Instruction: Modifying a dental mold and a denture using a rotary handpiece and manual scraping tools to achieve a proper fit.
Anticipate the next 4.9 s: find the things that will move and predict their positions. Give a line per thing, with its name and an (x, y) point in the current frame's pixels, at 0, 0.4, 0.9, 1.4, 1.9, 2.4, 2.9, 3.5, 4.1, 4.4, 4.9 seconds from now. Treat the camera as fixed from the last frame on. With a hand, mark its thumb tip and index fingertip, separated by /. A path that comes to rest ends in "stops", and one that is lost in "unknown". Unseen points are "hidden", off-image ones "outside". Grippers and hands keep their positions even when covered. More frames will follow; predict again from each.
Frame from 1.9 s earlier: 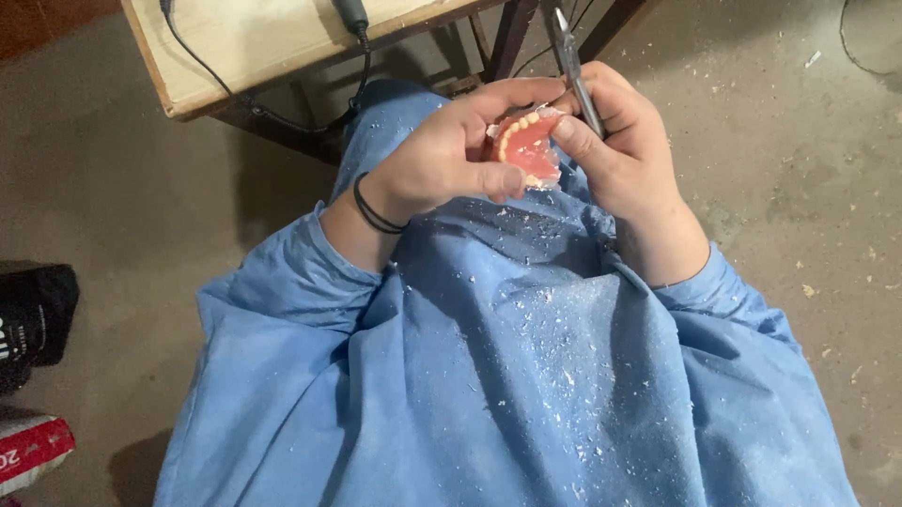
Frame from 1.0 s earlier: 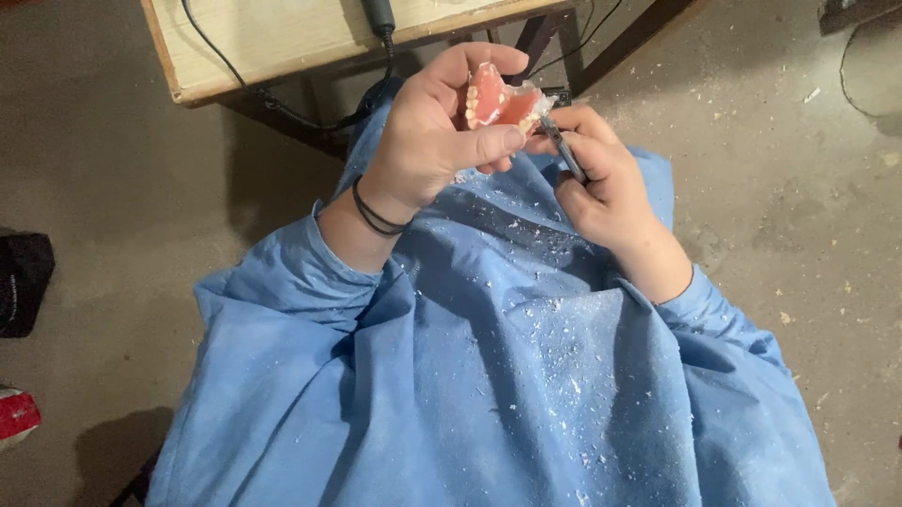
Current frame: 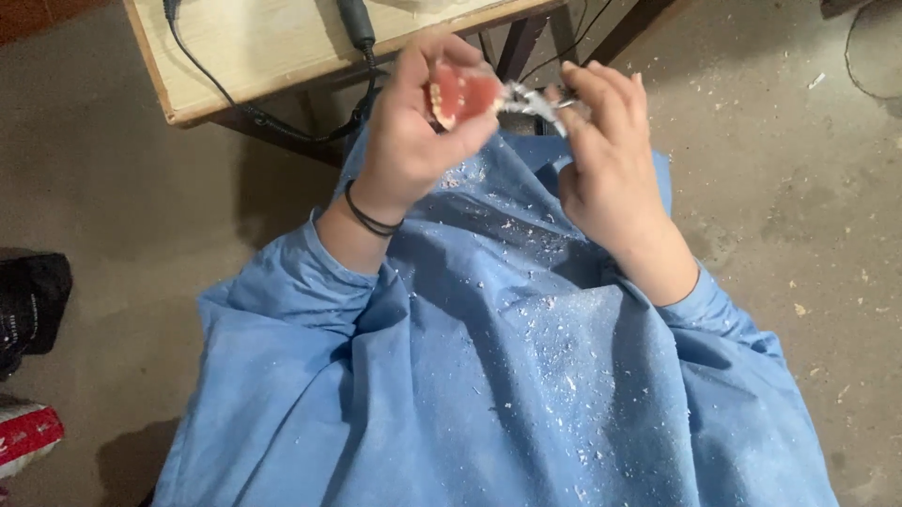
pink denture with white teeth: (464, 94) (502, 122) (513, 132) (504, 121) (513, 146) (486, 133) (481, 148) (492, 143) (505, 143) (515, 118) (474, 105)
metal pliers: (547, 107) (583, 84) (570, 71) (576, 85) (591, 83) (565, 133) (552, 154) (554, 149) (553, 95) (591, 89) (570, 107)
left hand: (492, 116)/(471, 63) (524, 164)/(515, 88) (534, 168)/(522, 113) (530, 155)/(519, 100) (533, 176)/(533, 122) (511, 168)/(520, 98) (504, 180)/(523, 109) (521, 162)/(514, 123) (515, 175)/(522, 86) (513, 121)/(495, 73) (483, 101)/(489, 54)
right hand: (598, 159)/(558, 104) (550, 136)/(540, 115) (554, 124)/(554, 126) (547, 133)/(540, 120) (564, 119)/(565, 126) (588, 179)/(536, 151) (587, 190)/(537, 184) (570, 160)/(545, 174) (526, 133)/(527, 124) (539, 133)/(550, 140) (534, 150)/(528, 140)

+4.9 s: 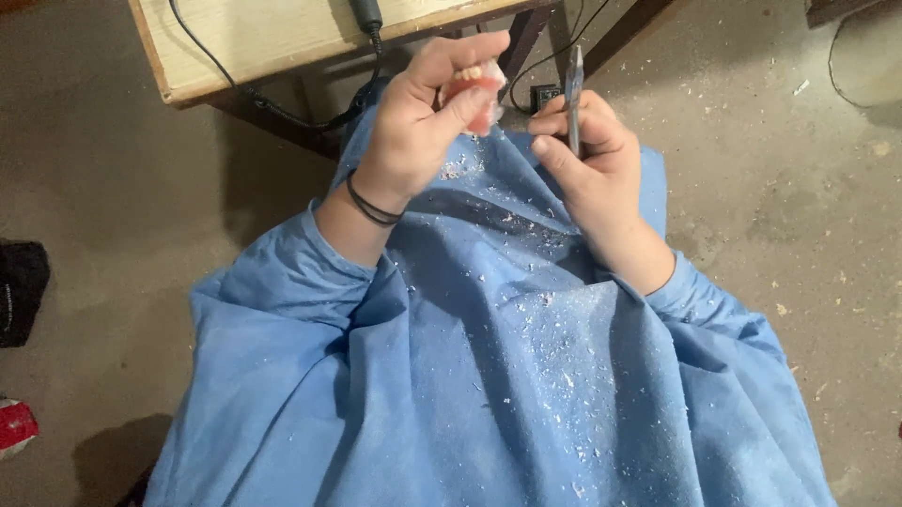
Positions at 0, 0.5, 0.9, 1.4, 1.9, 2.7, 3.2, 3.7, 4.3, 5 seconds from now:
pink denture with white teeth: (479, 96) (466, 108) (468, 105) (493, 101) (457, 58) (493, 118) (484, 130) (477, 179) (485, 123) (518, 150)
metal pliers: (575, 101) (528, 154) (525, 158) (527, 137) (564, 135) (545, 168) (533, 184) (523, 217) (585, 88) (608, 168)
left hand: (488, 92)/(496, 44) (469, 103)/(488, 59) (479, 94)/(497, 78) (488, 85)/(507, 78) (455, 68)/(469, 36) (486, 95)/(509, 80) (482, 107)/(504, 98) (479, 171)/(506, 160) (512, 138)/(496, 78) (533, 146)/(527, 133)
right hand: (538, 144)/(531, 134) (554, 187)/(498, 169) (554, 187)/(495, 174) (564, 172)/(541, 168) (578, 145)/(574, 148) (563, 197)/(516, 194) (531, 203)/(526, 228) (535, 234)/(542, 251) (560, 138)/(545, 118) (545, 164)/(563, 143)

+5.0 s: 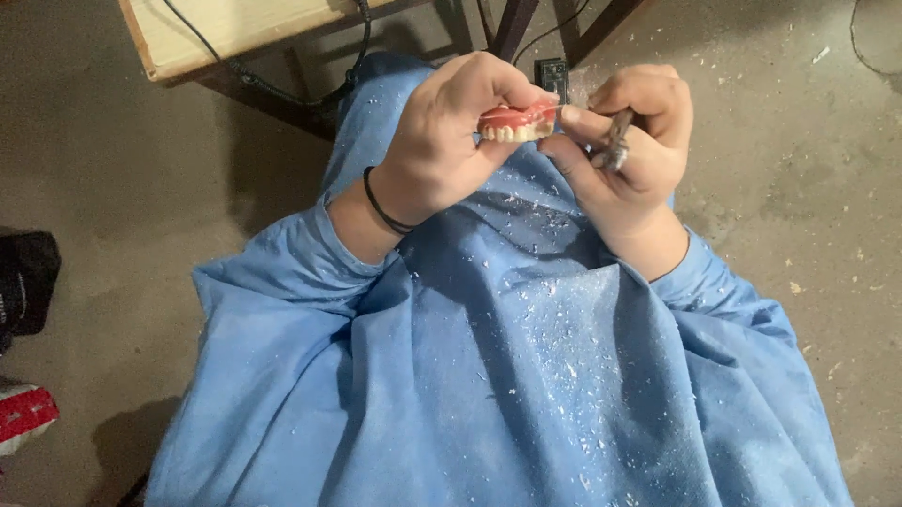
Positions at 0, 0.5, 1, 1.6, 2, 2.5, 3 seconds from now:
pink denture with white teeth: (517, 123) (523, 127) (516, 131) (526, 119) (537, 111) (524, 119) (531, 129)
metal pliers: (616, 141) (607, 157) (578, 153) (608, 102) (598, 69) (625, 59) (593, 55)
left hand: (534, 118)/(526, 104) (548, 131)/(537, 116) (533, 132)/(529, 119) (525, 111)/(528, 105) (523, 89)/(510, 109) (551, 138)/(536, 103) (557, 151)/(533, 113)
right hand: (547, 138)/(566, 114) (548, 135)/(559, 128) (528, 148)/(555, 144) (542, 125)/(560, 111) (556, 108)/(564, 120) (570, 97)/(563, 80) (566, 89)/(557, 104)

